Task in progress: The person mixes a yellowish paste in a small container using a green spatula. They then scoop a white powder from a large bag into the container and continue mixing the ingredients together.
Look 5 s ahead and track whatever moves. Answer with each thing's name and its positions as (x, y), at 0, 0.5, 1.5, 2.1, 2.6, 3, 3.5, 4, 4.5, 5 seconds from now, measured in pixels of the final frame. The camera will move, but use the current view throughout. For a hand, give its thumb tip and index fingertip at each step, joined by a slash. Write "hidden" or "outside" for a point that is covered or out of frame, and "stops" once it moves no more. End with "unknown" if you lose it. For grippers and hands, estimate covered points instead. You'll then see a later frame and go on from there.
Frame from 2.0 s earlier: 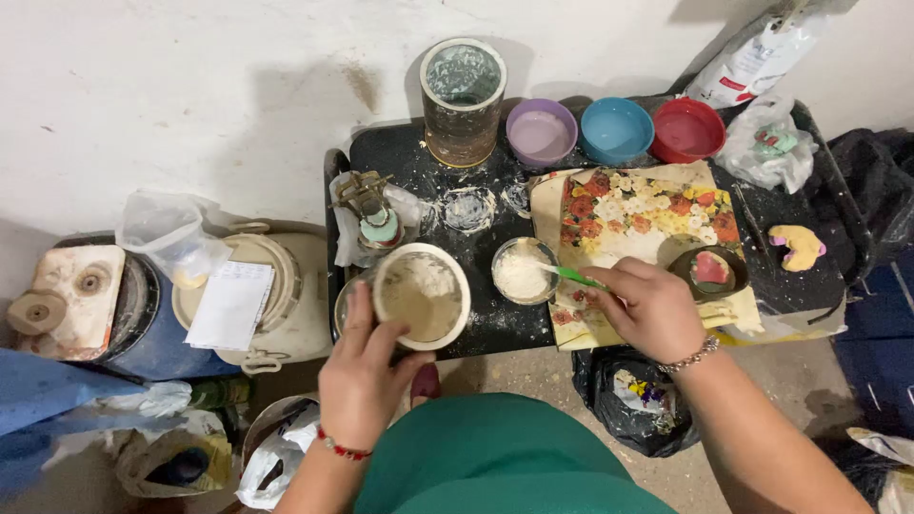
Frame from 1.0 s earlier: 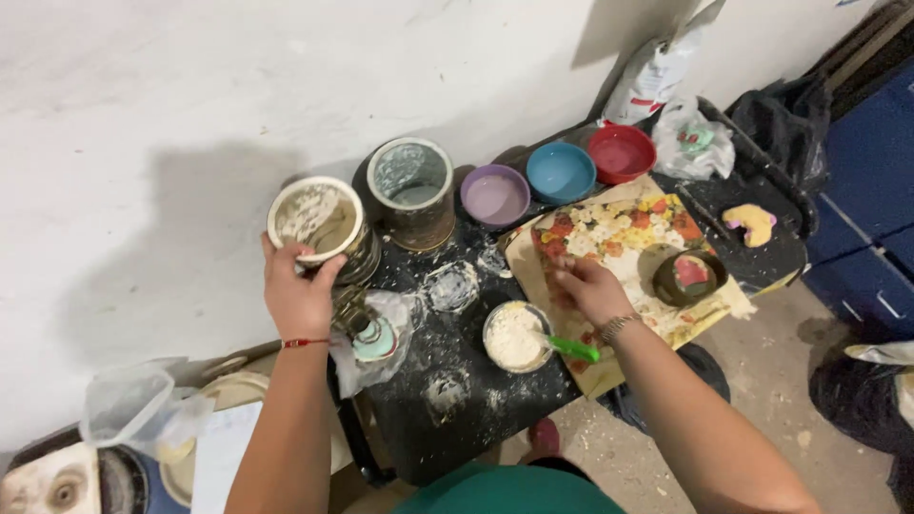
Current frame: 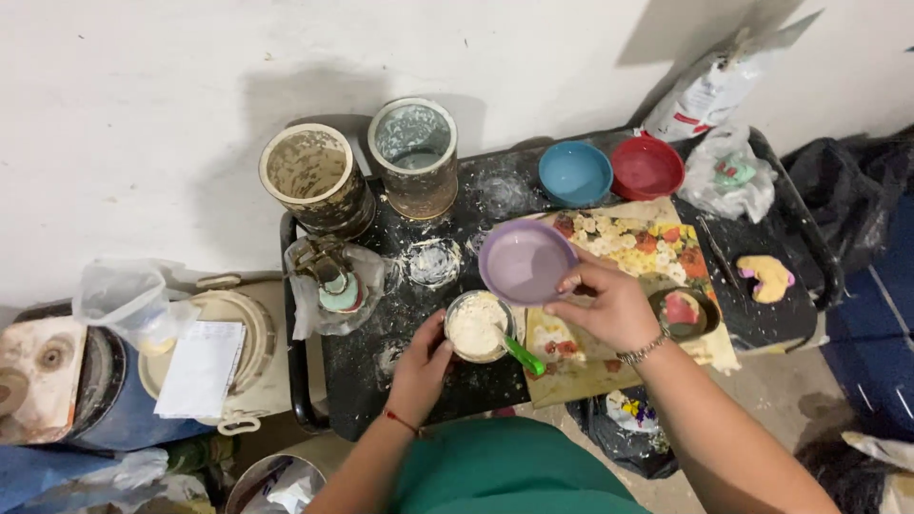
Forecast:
green spatula: (520, 353) (520, 353) (520, 353) (520, 353) (520, 353) (520, 353) (522, 329) (499, 360) (509, 351) (510, 348)
purple bowl: (527, 263) (536, 315) (524, 308) (519, 241) (500, 182) stops
left hand: (448, 344)/(442, 312) (441, 372)/(441, 332) (434, 389)/(437, 347) (425, 387)/(423, 351) (389, 399)/(383, 368) (444, 380)/(423, 328) (481, 369)/(463, 292) (475, 388)/(457, 304) (474, 382)/(457, 305) (472, 379)/(456, 306)
right hand: (548, 312)/(559, 292) (555, 357)/(569, 345) (545, 350)/(555, 328) (534, 280)/(552, 275) (499, 213)/(513, 213) (526, 358)/(501, 292) (512, 339)/(508, 323) (475, 368)/(468, 353) (479, 356)/(480, 344) (486, 354)/(482, 344)

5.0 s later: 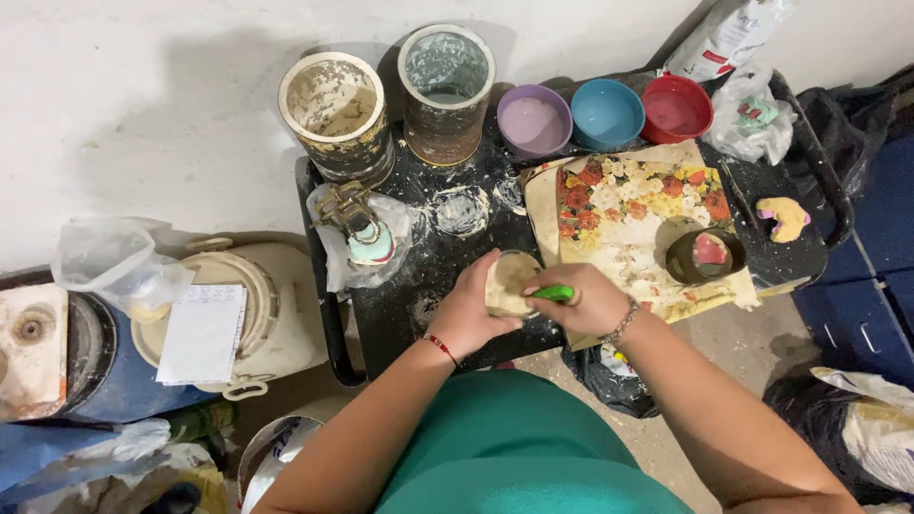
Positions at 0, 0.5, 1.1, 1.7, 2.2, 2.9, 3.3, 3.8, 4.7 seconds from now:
green spatula: (547, 293) (552, 290) (546, 297) (532, 296) (533, 298) (541, 269) (533, 278) (554, 275) (522, 270)
left hand: (519, 322)/(495, 250) (521, 320)/(495, 252) (520, 324)/(494, 253) (523, 323)/(497, 255) (522, 326)/(498, 254) (519, 322)/(496, 253) (524, 326)/(495, 251) (502, 311)/(480, 244) (473, 271)/(502, 245)
right hand: (531, 298)/(524, 288) (535, 294)/(530, 286) (527, 303)/(521, 293) (514, 302)/(510, 294) (514, 306)/(510, 293) (518, 276)/(516, 264) (491, 292)/(499, 277) (565, 279)/(553, 275) (558, 263)/(558, 261)

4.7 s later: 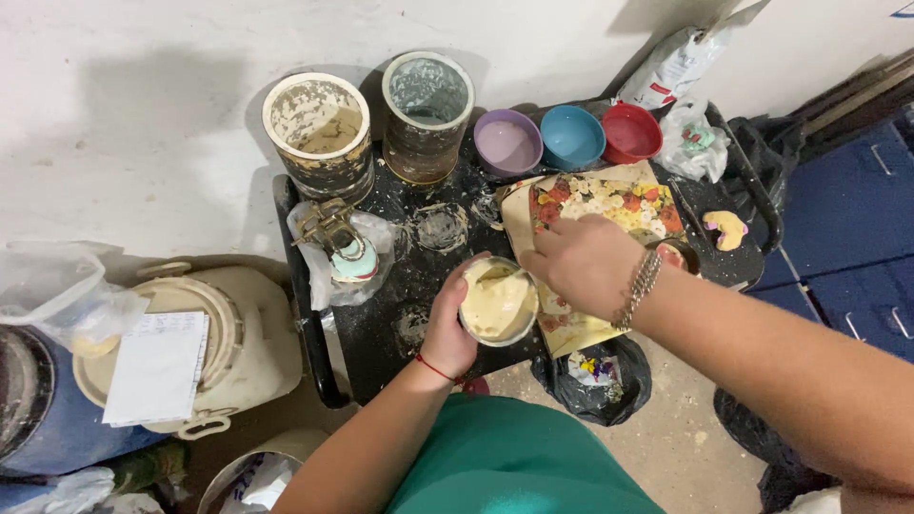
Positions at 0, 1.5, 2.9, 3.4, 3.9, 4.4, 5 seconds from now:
small gray mixing bowl: (497, 301) (516, 283) (489, 293) (492, 292) (517, 274) (548, 282) (541, 289)
green spatula: (513, 274) hidden hidden hidden (568, 269) (649, 274) (622, 280)
left hand: (463, 278)/(486, 254) (484, 269)/(499, 253) (453, 276)/(472, 254) (456, 273)/(475, 251) (474, 259)/(494, 241) (510, 263)/(528, 249) (502, 271)/(519, 257)
right hand: (545, 266)/(544, 265) (568, 281)/(570, 288) (533, 294)/(538, 303) (527, 290)/(535, 301) (591, 266)/(587, 259) (686, 273)/(664, 267) (655, 279)/(648, 290)

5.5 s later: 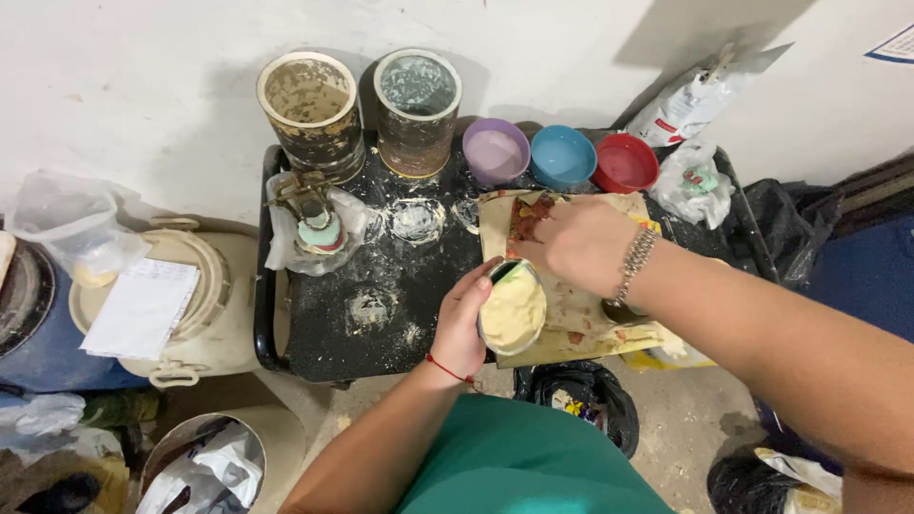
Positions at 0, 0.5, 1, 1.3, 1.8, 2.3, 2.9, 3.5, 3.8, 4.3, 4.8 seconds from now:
small gray mixing bowl: (511, 307) (499, 295) (493, 291) (496, 293) (503, 289) (520, 294) (518, 294) (526, 296) (531, 294) (535, 293) (539, 294)
green spatula: (508, 268) (518, 270) (512, 271) (506, 282) (526, 300) (527, 299) (528, 298) (535, 298) (549, 271) (550, 298) (562, 288)
left hand: (493, 276)/(502, 262) (468, 276)/(473, 268) (460, 275)/(478, 250) (464, 274)/(484, 251) (471, 270)/(487, 250) (487, 275)/(502, 257) (493, 271)/(504, 257) (497, 274)/(510, 258) (501, 272)/(515, 256) (508, 269)/(519, 255) (511, 270)/(522, 258)
right hand: (534, 251)/(541, 249) (571, 278)/(579, 283) (536, 275)/(546, 275) (528, 285)/(541, 291) (554, 296)/(563, 305) (564, 284)/(577, 293) (561, 298)/(568, 307) (571, 267)/(580, 276) (572, 272)/(583, 283) (578, 304)/(590, 307) (582, 293)/(592, 302)

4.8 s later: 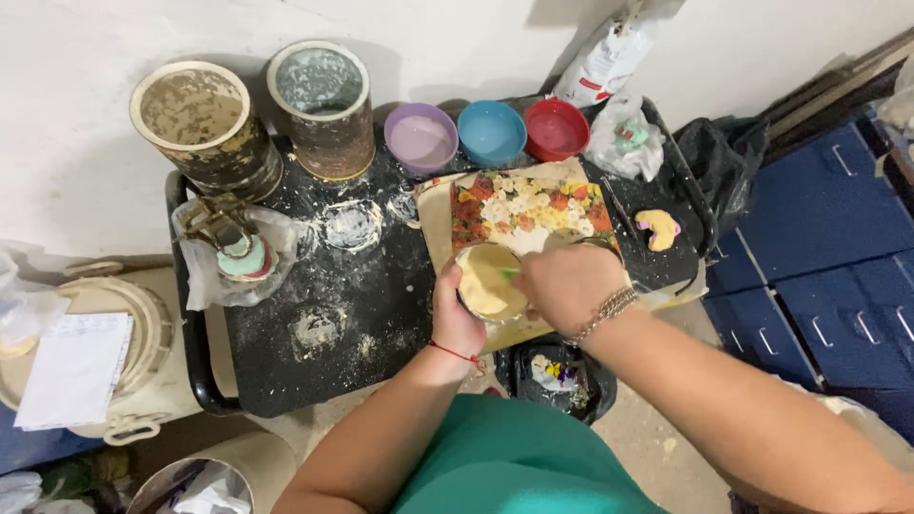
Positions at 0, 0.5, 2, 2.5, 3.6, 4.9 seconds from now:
small gray mixing bowl: (491, 281) (494, 280) (561, 271) (565, 267) (542, 259) (575, 257)
green spatula: (510, 274) (509, 290) (650, 262) (572, 230) (565, 263) (611, 268)
left hand: (458, 263)/(468, 248) (462, 258)/(474, 245) (529, 249)/(541, 232) (537, 254)/(544, 225) (506, 246)/(515, 223) (543, 243)/(549, 223)
right hand: (530, 276)/(542, 283) (530, 301)/(543, 301) (677, 269)/(668, 254) (604, 220)/(610, 216) (586, 253)/(604, 270) (640, 260)/(646, 272)

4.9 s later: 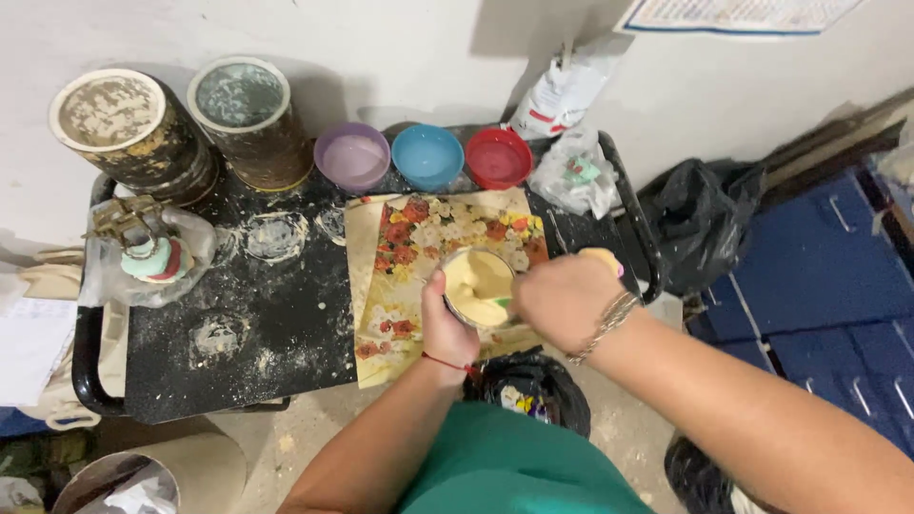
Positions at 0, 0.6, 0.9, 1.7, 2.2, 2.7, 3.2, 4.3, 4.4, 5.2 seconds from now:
small gray mixing bowl: (477, 288) (480, 282) (494, 285) (509, 261) (516, 257) (531, 252) (479, 246) (513, 251) (511, 251) (461, 251)
green spatula: (501, 303) (580, 293) (528, 291) (532, 256) (554, 274) (540, 290) (532, 295) (514, 295) (519, 294) (552, 292)
left hand: (440, 271)/(457, 250) (436, 266)/(464, 253) (459, 264)/(478, 251) (506, 250)/(519, 224) (515, 258)/(532, 228) (537, 267)/(551, 230) (453, 223)/(460, 209) (499, 235)/(499, 209) (496, 236)/(494, 212) (419, 232)/(432, 217)
right hand: (530, 297)/(537, 310) (606, 301)/(596, 291) (556, 297)/(551, 301) (545, 266)/(547, 252) (562, 280)/(562, 267) (550, 302)/(548, 287) (556, 303)/(550, 293) (531, 317)/(523, 315) (542, 313)/(532, 311) (571, 307)/(568, 290)

